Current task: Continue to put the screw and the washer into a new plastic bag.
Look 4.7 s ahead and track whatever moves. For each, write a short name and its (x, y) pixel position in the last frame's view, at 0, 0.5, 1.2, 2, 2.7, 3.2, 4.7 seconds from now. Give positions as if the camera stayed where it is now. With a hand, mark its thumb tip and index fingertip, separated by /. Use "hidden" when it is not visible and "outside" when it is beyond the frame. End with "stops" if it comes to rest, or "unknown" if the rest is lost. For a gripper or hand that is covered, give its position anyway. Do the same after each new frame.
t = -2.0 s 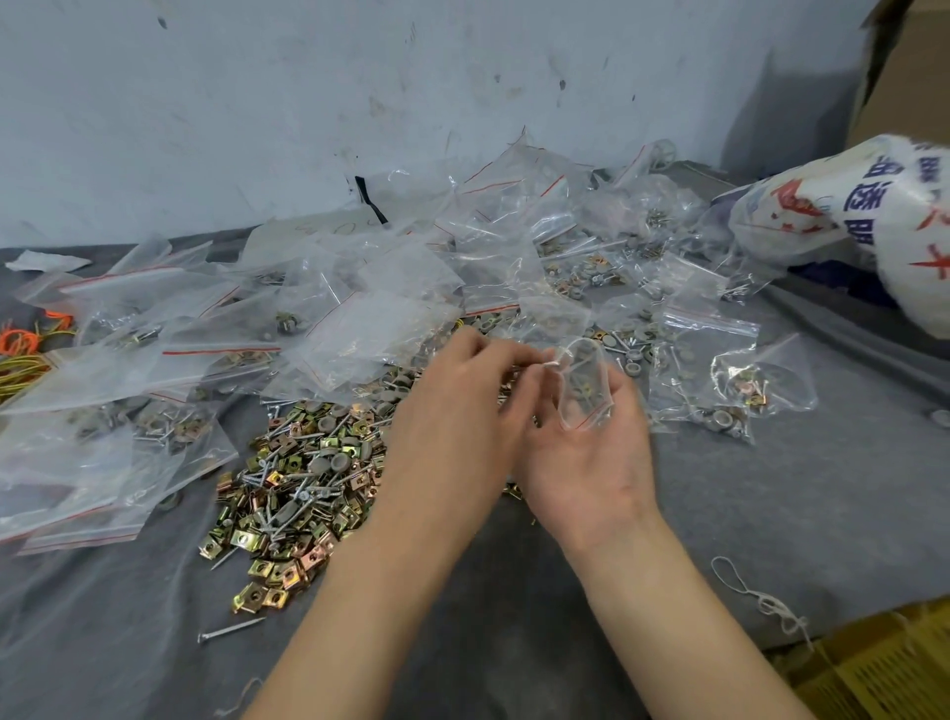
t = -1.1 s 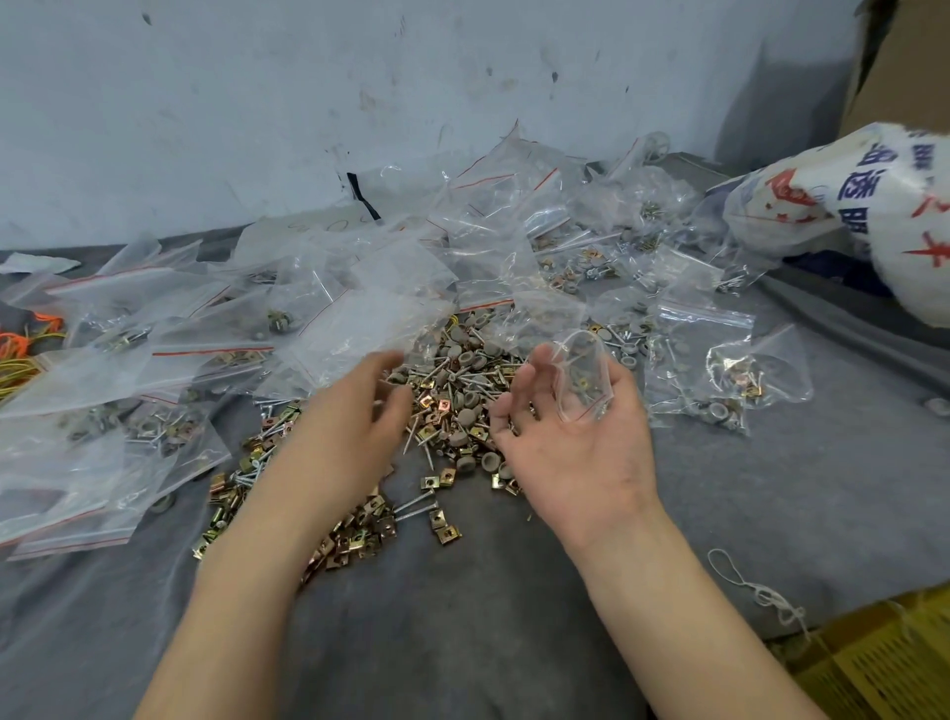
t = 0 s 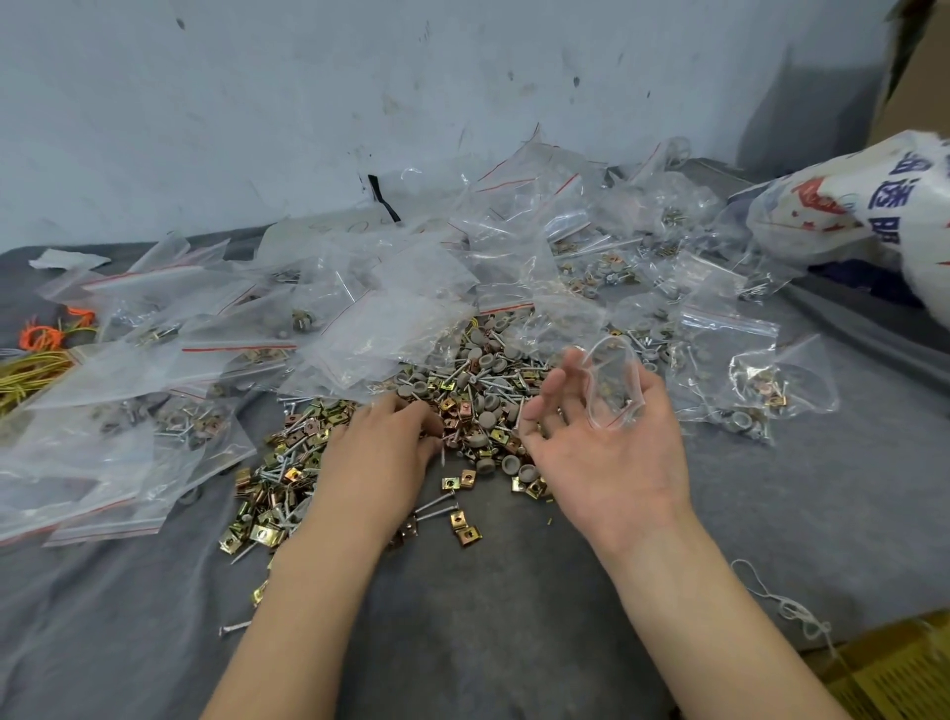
small brass square clip washer: hidden hidden hidden (445, 387) (559, 382) hidden hidden
left hand: (440, 431)/(440, 422) (416, 442)/(419, 428) (411, 462)/(414, 450) (430, 387)/(451, 395) (546, 380)/(564, 372) (590, 369)/(600, 328) (447, 392)/(448, 383)

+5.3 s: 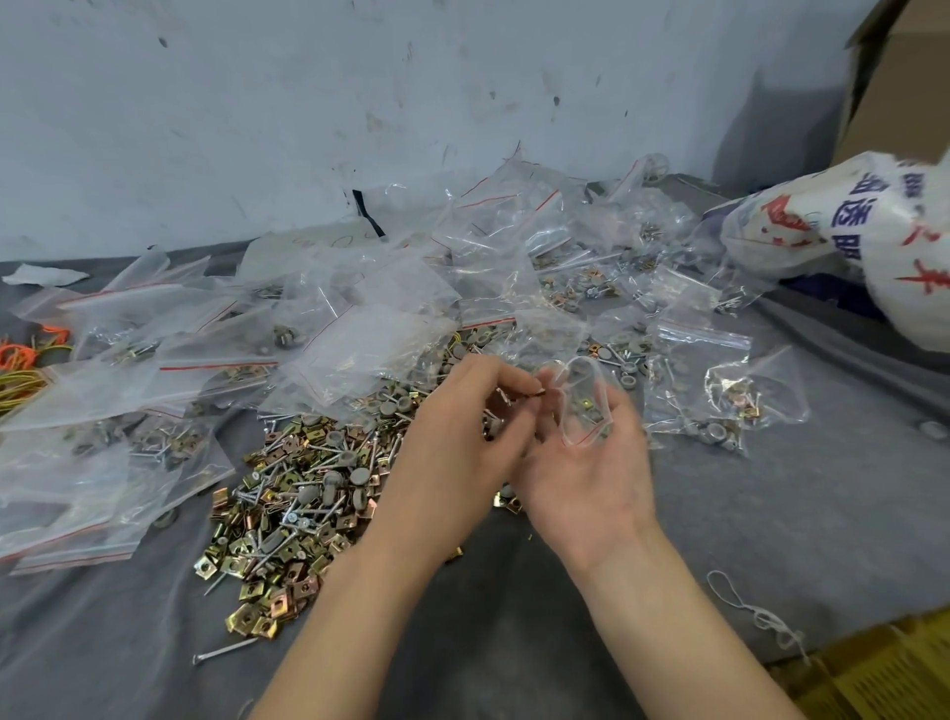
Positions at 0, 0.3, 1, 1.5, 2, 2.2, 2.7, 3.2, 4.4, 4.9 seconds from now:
small brass square clip washer: (539, 392) (558, 386) hidden hidden hidden hidden hidden hidden hidden hidden
small brass square clip washer: hidden hidden hidden hidden hidden hidden (451, 373) (529, 375) hidden hidden
left hand: (535, 402)/(539, 392) (556, 396)/(562, 382) (488, 358)/(499, 332) (435, 418)/(440, 388) (435, 422)/(444, 414) (430, 423)/(445, 408) (446, 379)/(460, 364) (515, 379)/(539, 357) (428, 457)/(443, 440) (428, 439)/(433, 441)

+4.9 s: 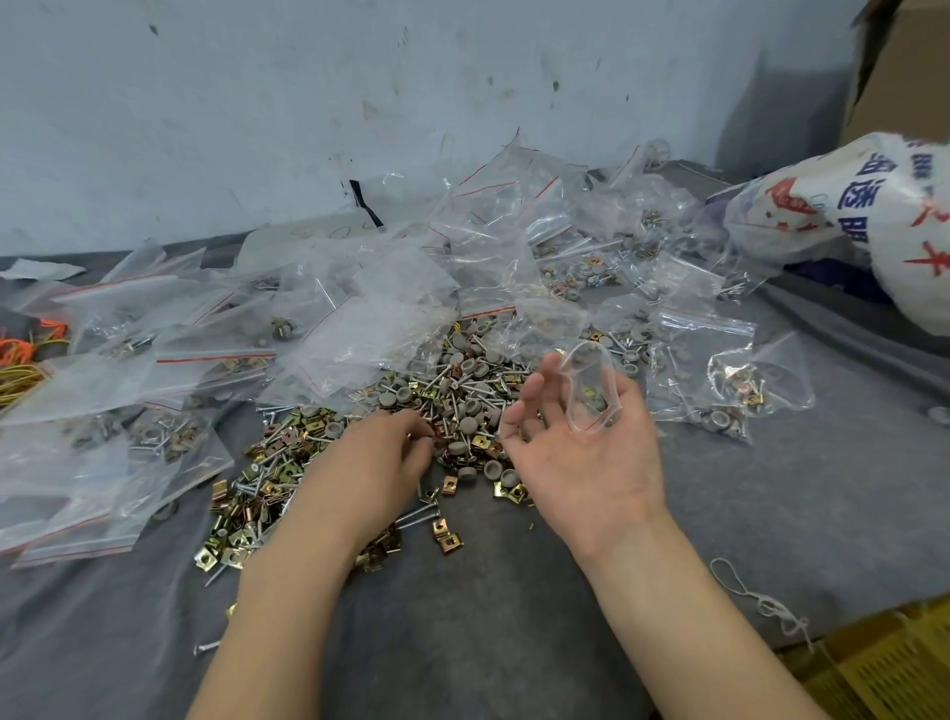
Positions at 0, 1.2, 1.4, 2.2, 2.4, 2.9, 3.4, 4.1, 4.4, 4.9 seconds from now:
clear zip bag with red seal: (589, 389) (600, 391) (611, 391) (591, 389) stops
left hand: (428, 429)/(433, 431) (574, 395)/(592, 385) (582, 390)/(601, 382) (410, 443)/(425, 428) (415, 452)/(419, 425) (424, 434)/(421, 436) (425, 403)/(433, 402) (409, 463)/(409, 460) (431, 435)/(432, 436) (487, 373)/(494, 346)

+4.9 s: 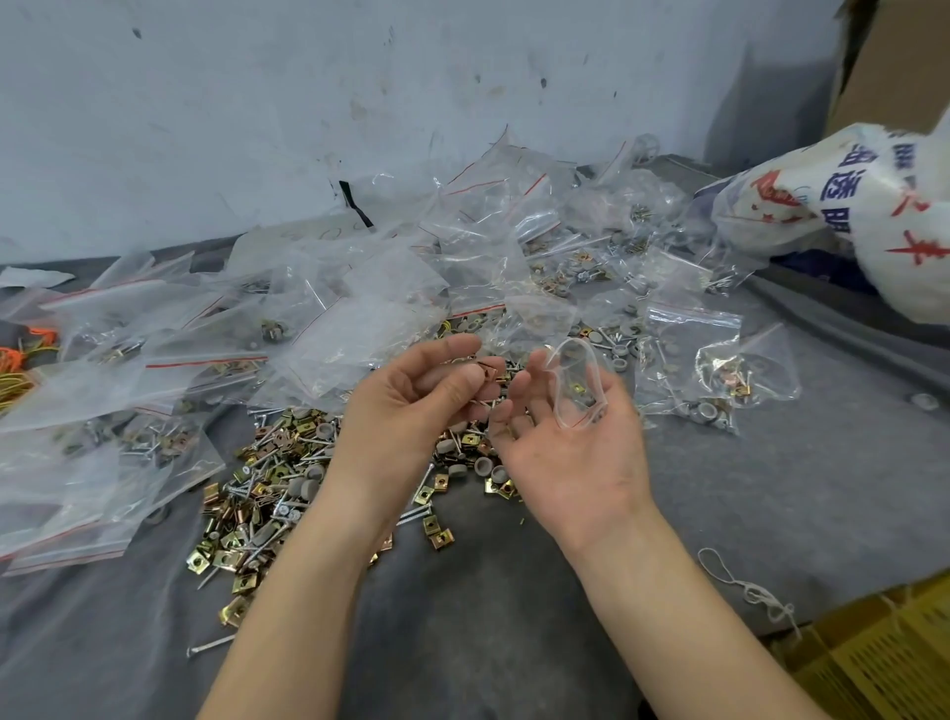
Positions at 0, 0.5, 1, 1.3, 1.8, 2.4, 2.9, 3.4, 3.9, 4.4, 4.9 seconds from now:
clear zip bag with red seal: (576, 386) (598, 391) (580, 385) (576, 385) (576, 384) (576, 384) (577, 384) (581, 385) (579, 386) (590, 387) (570, 383)
small brass square clip washer: hidden hidden hidden hidden hidden (419, 366) (458, 363) (480, 357) hidden hidden hidden
left hand: (473, 371)/(479, 343) (580, 382)/(596, 344) (401, 374)/(406, 358) (402, 423)/(419, 405) (417, 417)/(424, 407) (408, 365)/(420, 368) (450, 366)/(455, 361) (491, 366)/(499, 350) (551, 385)/(568, 351) (570, 359)/(579, 322) (509, 376)/(534, 345)

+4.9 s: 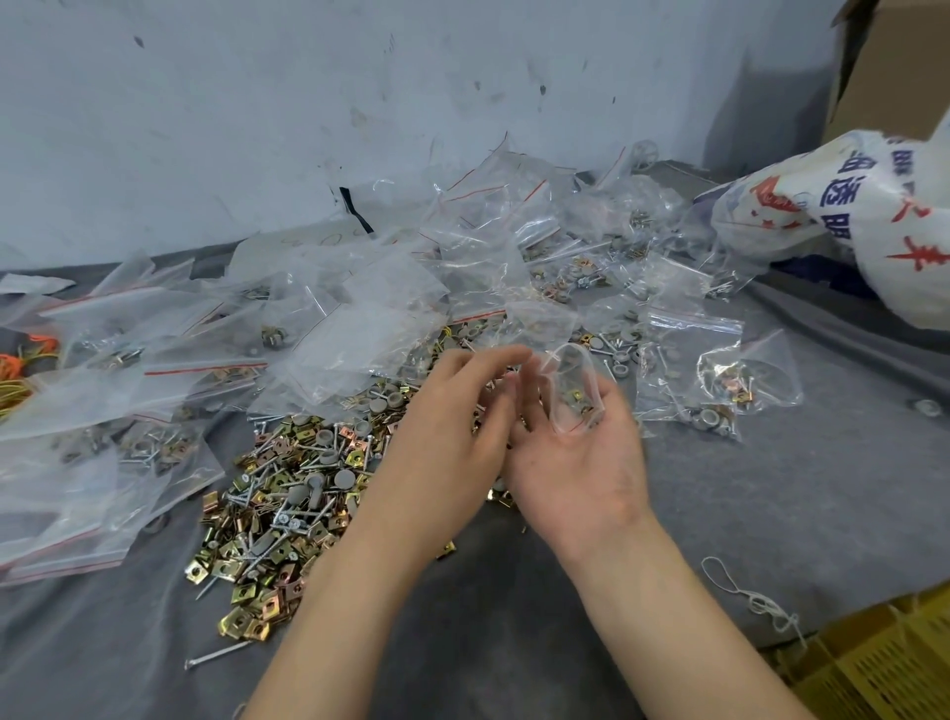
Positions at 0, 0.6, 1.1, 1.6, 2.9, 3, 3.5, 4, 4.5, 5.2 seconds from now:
clear zip bag with red seal: (572, 390) (504, 397) (404, 421) (415, 431) (399, 427) (399, 428) (399, 431) (397, 430) (401, 432) (396, 439)
left hand: (511, 383)/(536, 352) (490, 420)/(513, 395) (384, 357)/(397, 355) (378, 365)/(376, 334) (324, 367)/(346, 380) (325, 369)/(347, 383) (345, 371)/(364, 388) (334, 374)/(361, 381) (351, 380)/(366, 385) (368, 385)/(379, 390)
right hand: (568, 361)/(539, 362) (496, 371)/(462, 371) (485, 339)/(471, 334) (453, 341)/(441, 355) (447, 336)/(433, 352) (447, 336)/(433, 352) (447, 337)/(434, 358) (445, 337)/(433, 357) (443, 340)/(430, 364) (422, 359)/(408, 370)

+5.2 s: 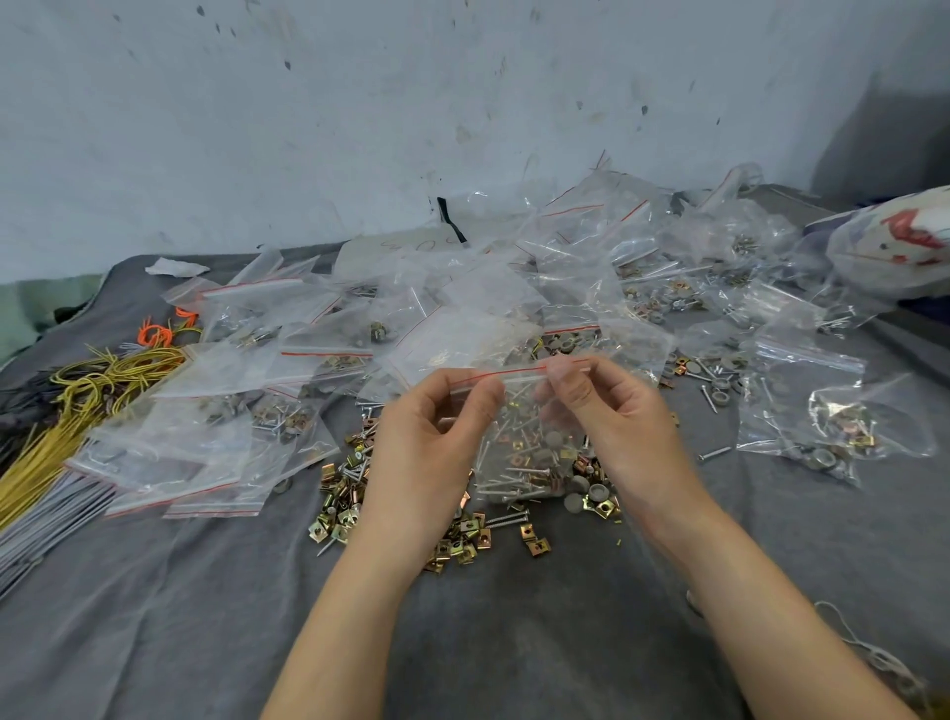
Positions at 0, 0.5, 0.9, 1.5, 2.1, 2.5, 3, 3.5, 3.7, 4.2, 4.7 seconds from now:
clear zip bag with red seal: (518, 436) (524, 445) (524, 442) (526, 436) (526, 433) (524, 432) (524, 429) (550, 445) (552, 446) (549, 425) (534, 417)
left hand: (496, 384)/(506, 389) (509, 389)/(520, 389) (508, 388)/(521, 385) (503, 384)/(511, 386) (495, 380)/(505, 386) (493, 377)/(502, 383) (493, 374)/(490, 368) (552, 380)/(544, 380) (550, 387)/(541, 388) (504, 375)/(501, 378) (473, 355)/(469, 361)
right hand: (553, 365)/(532, 374) (527, 378)/(513, 374) (535, 379)/(522, 371) (538, 380)/(531, 377) (549, 375)/(539, 376) (562, 365)/(549, 363) (569, 365)/(554, 362) (555, 376)/(552, 389) (559, 378)/(553, 386) (603, 343)/(596, 359) (596, 339)/(589, 356)

